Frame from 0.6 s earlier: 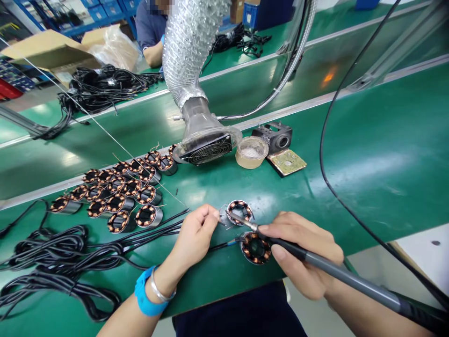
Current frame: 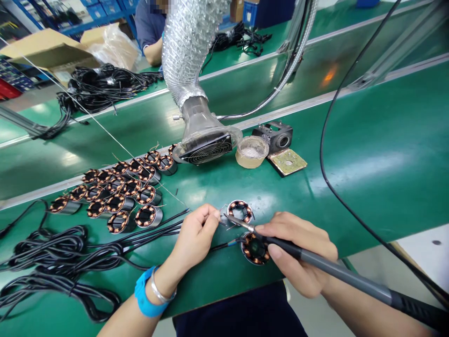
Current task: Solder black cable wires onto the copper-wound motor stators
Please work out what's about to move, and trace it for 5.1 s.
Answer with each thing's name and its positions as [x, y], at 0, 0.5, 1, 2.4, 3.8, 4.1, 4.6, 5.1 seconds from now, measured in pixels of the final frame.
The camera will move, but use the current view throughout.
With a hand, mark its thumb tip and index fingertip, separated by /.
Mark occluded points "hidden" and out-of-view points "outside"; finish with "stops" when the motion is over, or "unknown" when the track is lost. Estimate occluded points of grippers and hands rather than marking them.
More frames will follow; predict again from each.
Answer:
soldering iron: [316, 261] [320, 259] [319, 255] [257, 242] [279, 239] [324, 239] [320, 238] [316, 266]
bundled black cables: [60, 286] [61, 284] [59, 285] [44, 294] hidden [52, 292] stops
left hand: [218, 212]/[216, 225] [218, 212]/[216, 226] [218, 212]/[216, 225] [227, 215]/[217, 230] unknown
right hand: [275, 245]/[260, 234] [280, 243]/[267, 229] [283, 239]/[273, 222] [236, 223]/[225, 223] [254, 220]/[243, 208] [283, 227]/[271, 216] [277, 226]/[269, 220] [277, 248]/[264, 236]

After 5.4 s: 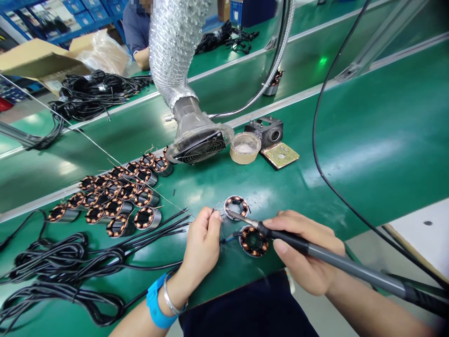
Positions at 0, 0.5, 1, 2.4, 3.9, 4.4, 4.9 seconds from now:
soldering iron: [317, 251] [319, 250] [322, 202] [251, 213] hidden hidden hidden
copper-wound motor stator: [253, 241] [253, 241] [253, 241] [253, 241] [253, 241] [253, 241] [197, 192]
bundled black cables: [56, 295] [56, 295] [53, 299] [55, 279] [31, 315] [54, 312] outside
left hand: [217, 212]/[217, 227] [216, 211]/[217, 226] [216, 211]/[217, 226] [215, 216]/[213, 223] [130, 274]/[148, 256] [53, 314]/[69, 290] outside
right hand: [279, 238]/[264, 227] [281, 236]/[266, 227] [284, 189]/[281, 174] [232, 211]/[225, 210] unknown

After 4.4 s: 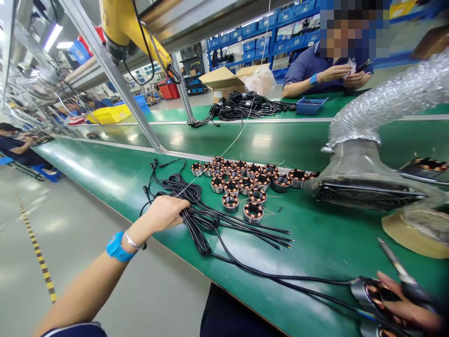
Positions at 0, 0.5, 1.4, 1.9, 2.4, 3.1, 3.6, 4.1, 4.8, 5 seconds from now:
soldering iron: hidden hidden hidden [434, 228] outside outside outside outside [364, 250] [372, 254]
copper-wound motor stator: hidden hidden [270, 138] [273, 128] stops
copper-wound motor stator: [379, 330] [313, 221] [267, 145] [266, 131] stops
bundled black cables: [188, 213] [147, 132] [198, 134] [199, 127] stops
copper-wound motor stator: hidden hidden hidden hidden hidden hidden [293, 150] [303, 181] [338, 235] [342, 242]
copper-wound motor stator: hidden hidden hidden [305, 143] [306, 145] [316, 148] [299, 147] [311, 169] [306, 219] [306, 209]
left hand: [178, 214]/[186, 208] [140, 135]/[137, 123] [187, 140]/[185, 141] [230, 145]/[228, 155] [292, 154]/[292, 148] [312, 157]/[309, 152] [295, 152]/[291, 147] [290, 183]/[291, 181] [297, 223]/[302, 216] [300, 219]/[301, 221]

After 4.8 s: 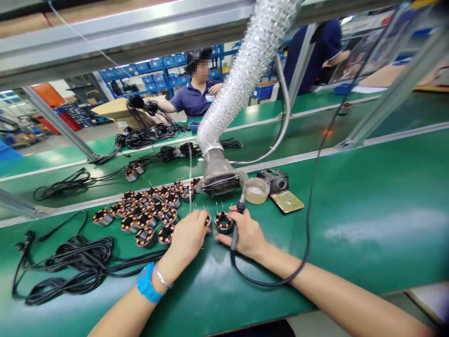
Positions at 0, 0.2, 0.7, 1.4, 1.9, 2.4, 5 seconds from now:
soldering iron: [237, 225] [240, 225] [249, 259] [243, 252] [246, 248] [258, 254] hidden
copper-wound motor stator: [224, 223] [227, 227] [236, 257] [233, 255] [234, 251] [245, 251] hidden
coiled black cable: hidden hidden hidden [99, 247] [99, 247] [99, 247] [92, 305]
left hand: [205, 228]/[206, 219] [202, 225]/[205, 225] [218, 238]/[218, 251] [226, 252]/[214, 265] [227, 268]/[217, 278] [217, 291]/[218, 309] [224, 229]/[222, 250]
right hand: [221, 232]/[227, 217] [230, 239]/[229, 224] [243, 270]/[234, 251] [239, 266]/[230, 246] [241, 264]/[232, 243] [248, 260]/[240, 243] unknown

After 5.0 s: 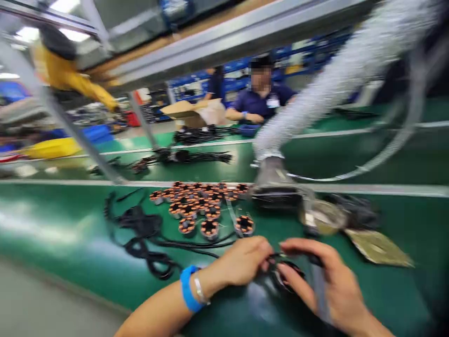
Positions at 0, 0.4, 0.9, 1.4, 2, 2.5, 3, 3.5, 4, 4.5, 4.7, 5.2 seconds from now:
soldering iron: hidden [307, 274] [306, 283] [294, 280] [303, 284] [341, 299] [404, 318] [397, 312] [373, 335] outside outside [340, 297]
copper-wound motor stator: hidden [285, 268] [290, 272] [291, 273] [291, 274] [297, 272] stops
coiled black cable: [151, 257] [158, 248] [160, 247] [181, 249] [162, 247] [161, 247] [163, 245] [166, 246] stops
left hand: [279, 246]/[272, 268] [273, 252]/[268, 273] [271, 253]/[268, 266] [274, 271]/[270, 281] [272, 266]/[264, 276] [270, 256]/[263, 263] [268, 252]/[265, 259] [270, 253]/[266, 260] [270, 255]/[266, 262] [270, 255]/[266, 261] [269, 255]/[266, 261] [274, 256]/[267, 266]

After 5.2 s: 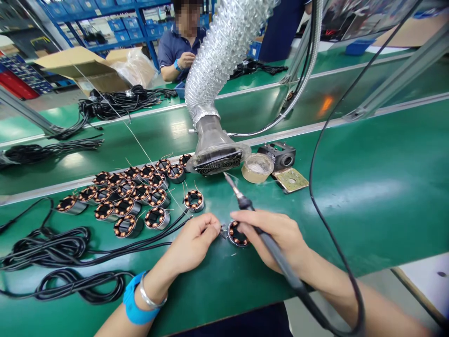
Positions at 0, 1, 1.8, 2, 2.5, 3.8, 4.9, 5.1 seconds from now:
soldering iron: [270, 243] [253, 245] [315, 252] [316, 237] [312, 247] [322, 274] [254, 250] [248, 251]
coiled black cable: [81, 285] [81, 284] [81, 285] [82, 285] [83, 284] [85, 284] [86, 285] [95, 285]
left hand: [220, 224]/[216, 236] [224, 226]/[214, 238] [220, 223]/[216, 234] [220, 224]/[215, 235] [220, 225]/[216, 237] [222, 225]/[217, 236] [226, 233]/[224, 248] [223, 234]/[224, 248]
right hand: [246, 229]/[233, 220] [235, 233]/[225, 226] [273, 238]/[262, 223] [276, 229]/[268, 223] [273, 239]/[266, 231] [283, 257]/[272, 243] [237, 235]/[225, 230] [230, 235]/[219, 236]

